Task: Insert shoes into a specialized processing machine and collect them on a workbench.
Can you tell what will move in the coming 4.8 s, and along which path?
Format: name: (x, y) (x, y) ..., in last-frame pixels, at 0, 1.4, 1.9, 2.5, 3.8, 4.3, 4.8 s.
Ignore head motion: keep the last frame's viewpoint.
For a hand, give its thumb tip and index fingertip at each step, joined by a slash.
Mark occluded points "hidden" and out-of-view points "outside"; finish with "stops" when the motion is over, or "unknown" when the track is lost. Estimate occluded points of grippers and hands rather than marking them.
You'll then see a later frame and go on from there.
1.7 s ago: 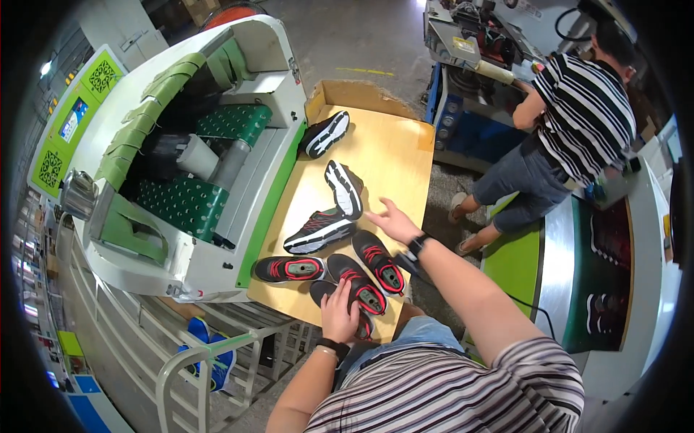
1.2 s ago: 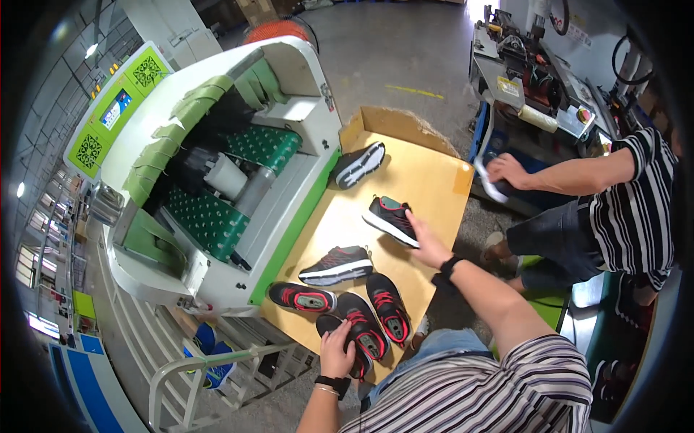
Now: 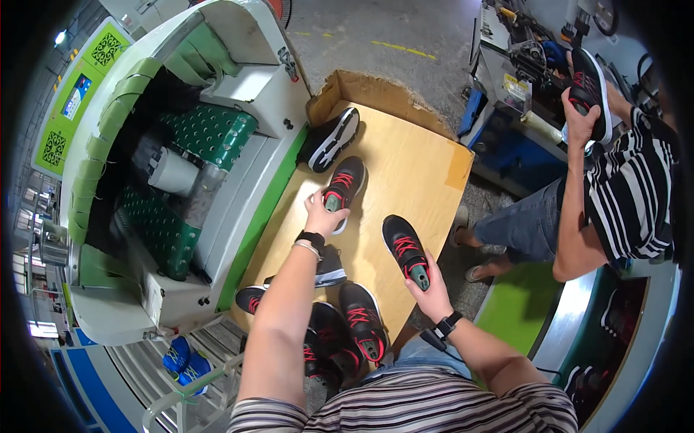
black sneaker with red laces: (332, 139) (350, 183) (343, 323) (168, 252) (147, 238) stops
black sneaker with red laces: (407, 251) (157, 150) (157, 150) (157, 150) (157, 150) hidden hidden
black sneaker with red laces: (329, 267) (329, 267) (329, 267) (288, 271) (189, 146) stops
black sneaker with red laces: (343, 189) (123, 227) (123, 227) (123, 227) (123, 227) hidden hidden
black sneaker with red laces: (589, 92) (589, 92) (589, 92) (589, 92) (351, 190) (327, 210) (255, 352)
left hand: (344, 209)/(324, 189) (290, 314)/(281, 299) (319, 337)/(320, 304) (174, 249)/(148, 254) (286, 336)/(255, 314) (301, 343)/(280, 324) (249, 349)/(284, 313)
right hand: (410, 282)/(430, 252) (374, 200)/(372, 174) (372, 308)/(359, 272) (300, 272)/(308, 245) (332, 201)/(366, 176) (332, 214)/(341, 183) (364, 337)/(355, 293)

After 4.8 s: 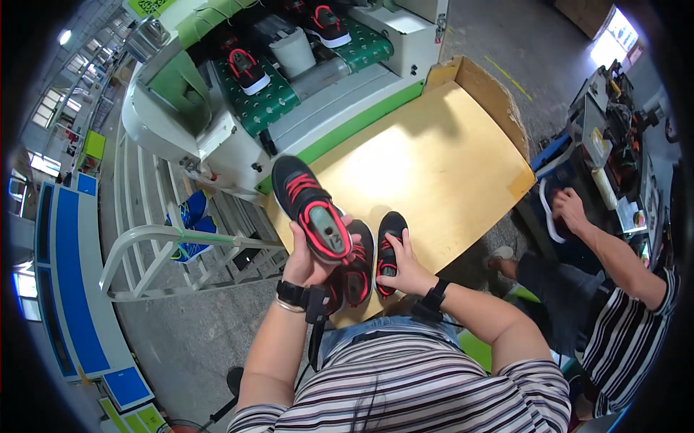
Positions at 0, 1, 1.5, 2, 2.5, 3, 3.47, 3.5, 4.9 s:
black sneaker with red laces: (359, 262) (359, 262) (359, 262) (359, 262) (359, 261) (393, 256) (413, 224) (412, 224) (332, 21)
black sneaker with red laces: (389, 254) (355, 37) (339, 42) (339, 42) (339, 42) (339, 42) (339, 42) (339, 42) hidden
black sneaker with red laces: (311, 208) (258, 93) (246, 78) stops
black sneaker with red laces: (555, 208) (555, 208) (414, 98) (378, 193) (282, 263) (301, 247) (266, 111) (263, 109) (245, 80)
black sneaker with red laces: hidden (343, 152) (343, 152) (343, 152) (343, 152) (343, 152) (343, 152) (343, 152) (350, 166)
left hand: (284, 221)/(334, 207) (247, 125)/(273, 118) (237, 136)/(265, 125) (317, 211)/(336, 211) (254, 262)/(290, 246) (282, 259)/(316, 234) (249, 123)/(281, 110) (252, 124)/(282, 112) (290, 183)/(275, 184)
right hand: (380, 278)/(393, 233) (360, 53)/(373, 29) (395, 101)/(426, 90) (390, 205)/(396, 177) (353, 281)/(350, 245) (413, 258)/(412, 237) (420, 255)/(434, 223) (420, 255)/(435, 222) (373, 158)/(390, 156)

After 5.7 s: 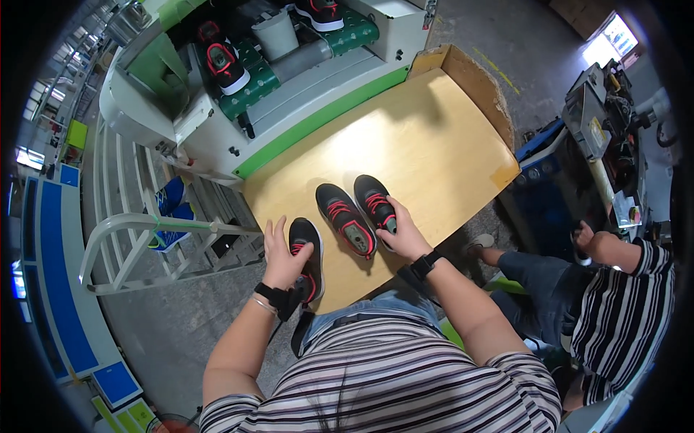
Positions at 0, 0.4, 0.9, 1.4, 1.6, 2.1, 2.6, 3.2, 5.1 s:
black sneaker with red laces: (375, 204) (373, 206) (403, 223) (421, 214) (420, 212) (352, 12) (325, 6) (325, 6) hidden
black sneaker with red laces: hidden (442, 143) (442, 143) (400, 127) (387, 128) (268, 62) (236, 58) (236, 58) hidden
black sneaker with red laces: hidden hidden hidden (635, 145) (635, 145) (635, 145) (635, 145) (635, 145) (371, 274)
left hand: (311, 247)/(284, 219) (320, 250)/(291, 235) (324, 190)/(308, 169) (373, 138)/(372, 118) (375, 150)/(360, 128) (259, 95)/(250, 83) (275, 161)/(249, 140) (337, 246)/(325, 223) (335, 256)/(334, 234)
right hand: (379, 233)/(391, 198) (375, 234)/(386, 200) (402, 245)/(418, 216) (411, 243)/(436, 218) (412, 240)/(434, 215) (351, 42)/(368, 14) (380, 196)/(383, 168) (387, 268)/(391, 232) (366, 258)/(389, 248)

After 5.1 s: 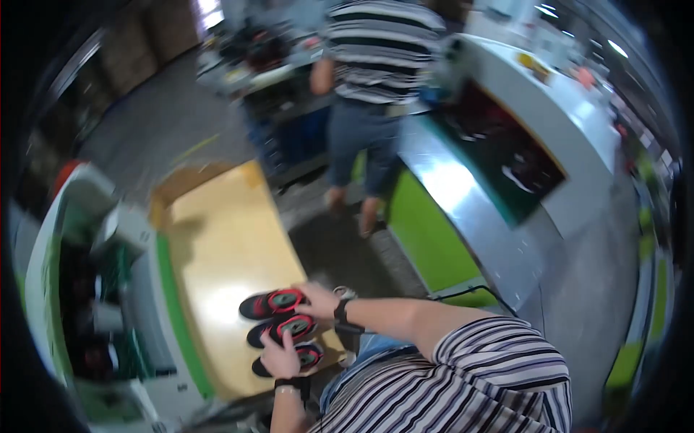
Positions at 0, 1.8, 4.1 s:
right hand: (299, 309)/(294, 287) (442, 348)/(442, 347) (424, 335)/(426, 333)

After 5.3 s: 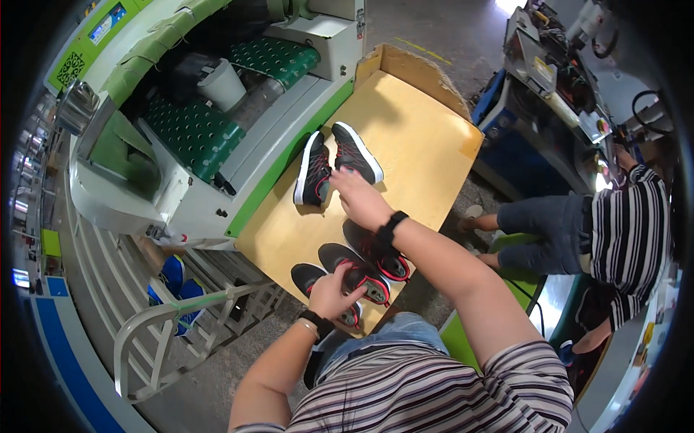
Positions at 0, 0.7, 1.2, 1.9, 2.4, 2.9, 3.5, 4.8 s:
black sneaker with red laces: (313, 169) (313, 169) (309, 186) (290, 235) (293, 224) stops
black sneaker with red laces: (357, 154) (411, 203) (411, 215) (407, 221) (404, 224) (405, 223) (394, 183) (259, 49)
black sneaker with red laces: hidden hidden hidden (480, 139) (480, 139) (354, 133) (277, 129) (191, 128)
left hand: (365, 289)/(349, 266) (327, 231)/(318, 226) (297, 196)/(301, 197) (295, 239)/(265, 241) (309, 195)/(273, 186) (371, 151)/(324, 150) (261, 173)/(279, 152) (369, 300)/(354, 261)
right hand: (345, 198)/(335, 179) (408, 245)/(413, 216) (409, 263)/(417, 232) unknown

